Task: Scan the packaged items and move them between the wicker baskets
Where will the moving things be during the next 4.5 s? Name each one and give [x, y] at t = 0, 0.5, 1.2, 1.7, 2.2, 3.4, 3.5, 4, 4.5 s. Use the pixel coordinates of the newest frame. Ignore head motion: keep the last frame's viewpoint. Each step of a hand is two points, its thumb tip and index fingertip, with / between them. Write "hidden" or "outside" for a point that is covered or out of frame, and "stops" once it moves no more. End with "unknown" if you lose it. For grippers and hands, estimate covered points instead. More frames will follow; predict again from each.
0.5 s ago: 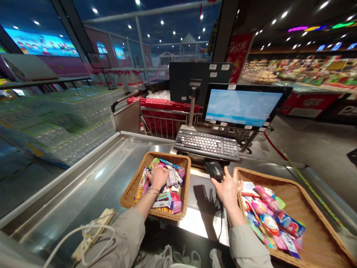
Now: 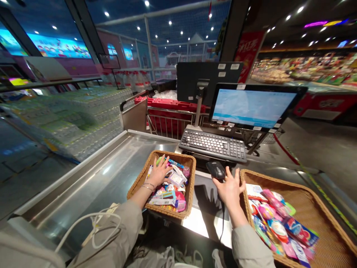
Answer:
black handheld barcode scanner: [216, 170] [222, 173] [221, 172] [217, 171] [212, 171] [205, 172] [205, 172] [207, 172] [226, 172]
small flat white and lilac box: [176, 178] [177, 178] [176, 179] [176, 175] [179, 165] [190, 156] [190, 156] [192, 155] [204, 156]
left hand: [170, 181]/[173, 168] [171, 184]/[178, 172] [169, 184]/[176, 172] [172, 180]/[176, 169] [174, 170]/[178, 158] [185, 163]/[188, 149] [185, 163]/[188, 149] [187, 162]/[190, 148] [198, 162]/[202, 148]
right hand: [215, 177]/[217, 176] [221, 179]/[224, 177] [220, 178]/[222, 177] [217, 178]/[219, 178] [212, 178]/[214, 179] [207, 180]/[207, 178] [207, 180]/[207, 178] [208, 180]/[209, 179] [226, 178]/[228, 178]

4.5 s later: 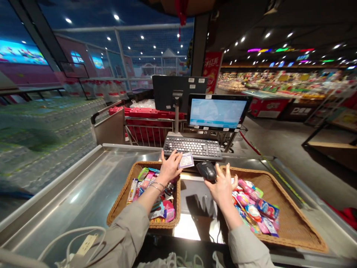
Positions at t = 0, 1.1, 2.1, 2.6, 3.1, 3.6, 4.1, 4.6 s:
black handheld barcode scanner: [207, 171] [262, 182] [276, 188] [242, 173] [219, 169] [210, 172] [213, 174] [212, 175]
small flat white and lilac box: [186, 160] [225, 171] [232, 182] stops
left hand: [181, 167]/[184, 153] [220, 176]/[227, 164] [231, 179]/[237, 169] [204, 171]/[207, 160] [175, 172]/[177, 163] [156, 175]/[159, 167] [155, 174]/[158, 170] [155, 176]/[157, 175]
right hand: [207, 177]/[209, 177] [257, 187]/[263, 188] [273, 193]/[279, 193] [239, 179]/[243, 178] [218, 175]/[221, 173] [209, 176]/[213, 173] [212, 179]/[215, 177] [210, 180]/[214, 178]

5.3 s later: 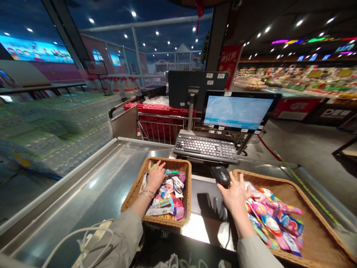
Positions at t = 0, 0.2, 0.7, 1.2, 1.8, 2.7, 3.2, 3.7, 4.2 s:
black handheld barcode scanner: [221, 176] [220, 176] [220, 175] [215, 176] [211, 179] [213, 181] stops
slim blue tube-shaped packet: [170, 172] [171, 170] [185, 168] [197, 166] [199, 166] [203, 167] [205, 167] stops
left hand: [166, 173]/[167, 172] [165, 172]/[166, 171] [177, 170]/[178, 168] [189, 168]/[189, 165] [192, 168]/[191, 165] [195, 169]/[195, 166] [196, 169]/[196, 166] stops
right hand: [220, 181]/[223, 180] [220, 181]/[222, 180] [220, 182]/[222, 179] [216, 185]/[218, 184] [214, 189]/[213, 187] [216, 192]/[215, 190] [217, 192]/[216, 190] [217, 191]/[216, 188] [218, 190]/[216, 187]

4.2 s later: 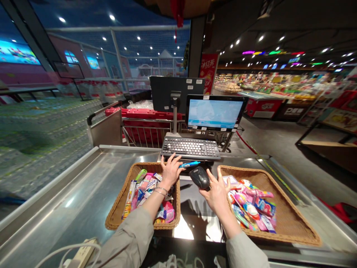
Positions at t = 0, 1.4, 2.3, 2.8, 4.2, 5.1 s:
black handheld barcode scanner: [200, 177] [243, 180] [276, 191] [286, 196] [214, 169] [210, 170]
slim blue tube-shaped packet: [190, 164] [218, 168] [249, 189] [249, 189] hidden hidden
left hand: [184, 168]/[183, 165] [207, 169]/[207, 164] [228, 178]/[234, 177] [240, 184]/[245, 172] [169, 174]/[170, 169] [165, 187]/[163, 183]
right hand: [203, 187]/[202, 185] [239, 184]/[244, 182] [271, 198]/[273, 197] [281, 202]/[287, 199] [212, 175]/[214, 172] [208, 176]/[211, 172]

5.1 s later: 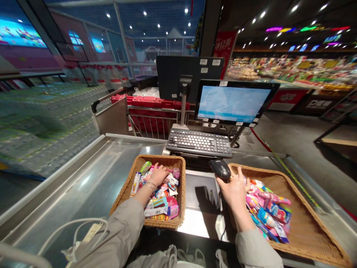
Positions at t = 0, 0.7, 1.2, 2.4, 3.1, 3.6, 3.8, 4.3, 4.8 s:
black handheld barcode scanner: [220, 169] [218, 171] [216, 172] [209, 173] [206, 175] stops
long pink packet with white and purple end: [167, 170] [165, 169] [168, 173] [181, 160] [187, 159] stops
left hand: [170, 181]/[168, 177] [165, 180]/[166, 178] [166, 173]/[168, 172] [176, 164]/[178, 159] [182, 162]/[183, 158] stops
right hand: [218, 175]/[221, 171] [217, 177]/[221, 171] [215, 179]/[216, 175] [210, 182]/[210, 178] [208, 184]/[208, 181] [207, 185]/[206, 180] [208, 185]/[206, 180] [207, 187]/[206, 181] [208, 186]/[207, 183]

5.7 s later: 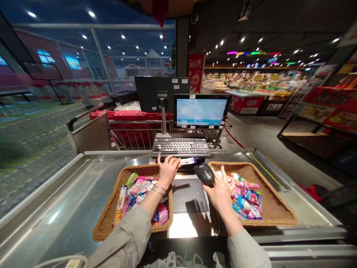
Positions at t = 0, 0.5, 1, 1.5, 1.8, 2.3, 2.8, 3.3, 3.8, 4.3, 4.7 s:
black handheld barcode scanner: [205, 173] [227, 176] [254, 184] [270, 192] [266, 189] [234, 173] [212, 167] [206, 167] [207, 169] [205, 169] [203, 169]
long pink packet with white and purple end: [185, 162] [200, 165] [214, 174] [224, 188] [224, 188] [224, 188] hidden hidden hidden hidden hidden
left hand: [180, 165]/[182, 160] [194, 166]/[197, 163] [210, 173]/[213, 171] [221, 179]/[231, 180] [215, 175]/[222, 171] [192, 172]/[196, 165] [167, 173]/[170, 166] [163, 178]/[166, 172] [163, 180]/[165, 176] [162, 179]/[164, 181] [157, 181]/[160, 181]
right hand: [205, 182]/[205, 178] [224, 182]/[226, 180] [249, 191]/[252, 189] [264, 198]/[266, 198] [259, 195]/[262, 196] [230, 178]/[234, 180] [211, 173]/[212, 171] [204, 173]/[206, 171] [205, 174]/[208, 172] [203, 174]/[205, 171] [201, 174]/[203, 172]

